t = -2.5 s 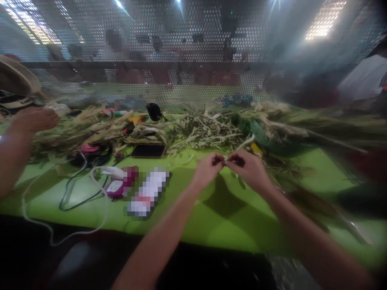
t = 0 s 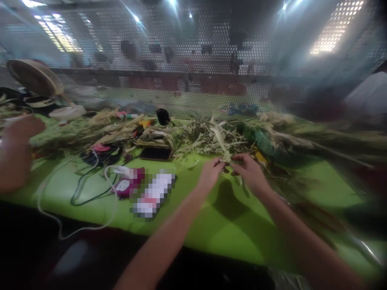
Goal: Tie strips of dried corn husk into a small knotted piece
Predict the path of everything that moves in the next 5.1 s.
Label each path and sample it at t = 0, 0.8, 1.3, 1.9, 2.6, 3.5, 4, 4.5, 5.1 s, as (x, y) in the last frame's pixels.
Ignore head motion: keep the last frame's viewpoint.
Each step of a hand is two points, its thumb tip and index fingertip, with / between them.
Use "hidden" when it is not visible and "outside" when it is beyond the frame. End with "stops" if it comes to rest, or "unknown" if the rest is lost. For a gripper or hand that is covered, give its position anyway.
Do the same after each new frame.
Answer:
knotted corn husk strips: (227, 160) (229, 161) (229, 161) (228, 160) (233, 165) (230, 164) (232, 165) (232, 169) (236, 169)
left hand: (226, 163)/(230, 163) (223, 166)/(231, 163) (219, 166)/(223, 165) (224, 164)/(228, 169) (227, 169)/(228, 173) (226, 167)/(229, 166) (226, 169)/(229, 167) (231, 169)/(232, 166) (231, 171)/(232, 171)
right hand: (231, 163)/(232, 159) (231, 163)/(233, 165) (235, 162)/(237, 164) (238, 161)/(238, 163) (234, 162)/(239, 167) (232, 166)/(234, 170) (235, 170)/(236, 161) (235, 163)/(233, 170) (239, 161)/(244, 166)

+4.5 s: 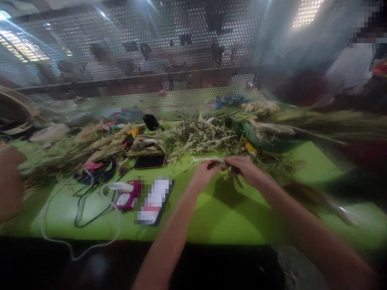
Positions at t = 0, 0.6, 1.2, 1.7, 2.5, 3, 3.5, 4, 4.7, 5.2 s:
left hand: (222, 166)/(223, 163) (223, 168)/(224, 167) (227, 172)/(228, 171) (219, 166)/(223, 161) (217, 164)/(222, 165) (221, 165)/(223, 164) (219, 165)/(221, 164) (226, 167)/(227, 167) (227, 171)/(229, 172) (222, 165)/(226, 168)
right hand: (225, 160)/(224, 166) (229, 157)/(234, 161) (226, 160)/(227, 159) (223, 164)/(225, 161) (225, 168)/(226, 167) (224, 167)/(224, 164) (226, 163)/(227, 165) (226, 161)/(229, 162) (224, 164)/(225, 165) (228, 158)/(229, 158)

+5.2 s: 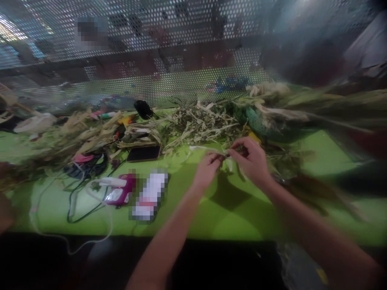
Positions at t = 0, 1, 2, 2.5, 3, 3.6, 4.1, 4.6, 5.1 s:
left hand: (223, 157)/(227, 160) (220, 160)/(218, 151) (218, 154)/(218, 157) (221, 156)/(221, 160) (222, 157)/(222, 162) (223, 157)/(223, 158) (222, 157)/(221, 158) (221, 156)/(220, 160) (219, 155)/(220, 155)
right hand: (230, 150)/(231, 150) (222, 157)/(227, 161) (227, 156)/(228, 156) (224, 156)/(225, 155) (227, 152)/(229, 153) (227, 151)/(229, 153) (227, 152)/(230, 149) (225, 152)/(226, 157) (224, 154)/(226, 158)

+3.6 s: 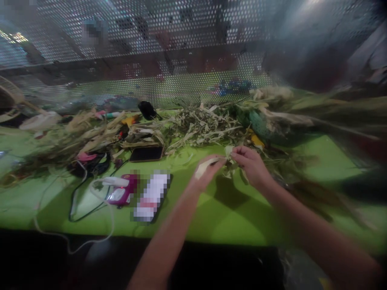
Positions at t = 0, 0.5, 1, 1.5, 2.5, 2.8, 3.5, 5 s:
left hand: (226, 160)/(226, 161) (226, 159)/(225, 160) (225, 159)/(223, 162) (223, 158)/(223, 158) (221, 154)/(224, 151) (219, 155)/(222, 154) (227, 158)/(229, 157) (225, 160)/(224, 157)

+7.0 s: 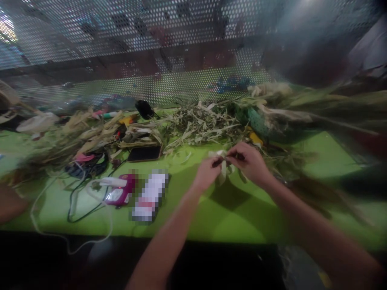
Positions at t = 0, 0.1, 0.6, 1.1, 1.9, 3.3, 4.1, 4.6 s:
knotted corn husk strips: (223, 160) (223, 162) (213, 157) (206, 155) (220, 156) (225, 154) (224, 156) (225, 161)
left hand: (225, 165)/(228, 164) (226, 167)/(229, 167) (216, 151)/(213, 154) (209, 149)/(208, 151) (218, 158)/(217, 155) (228, 160)/(227, 160) (221, 158)/(218, 162) (225, 167)/(226, 169)

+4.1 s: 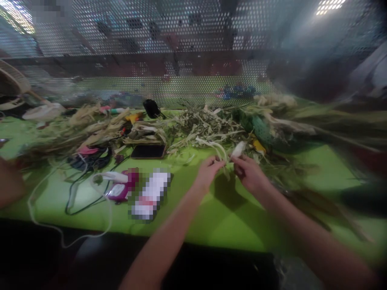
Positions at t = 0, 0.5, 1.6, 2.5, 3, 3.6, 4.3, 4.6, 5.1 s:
left hand: (226, 162)/(222, 166) (228, 171)/(229, 174) (228, 170)/(230, 171) (230, 172)/(230, 165) (231, 172)/(227, 169) (223, 169)/(226, 168) (221, 163)/(223, 160) (224, 164)/(222, 160) (226, 163)/(223, 162)

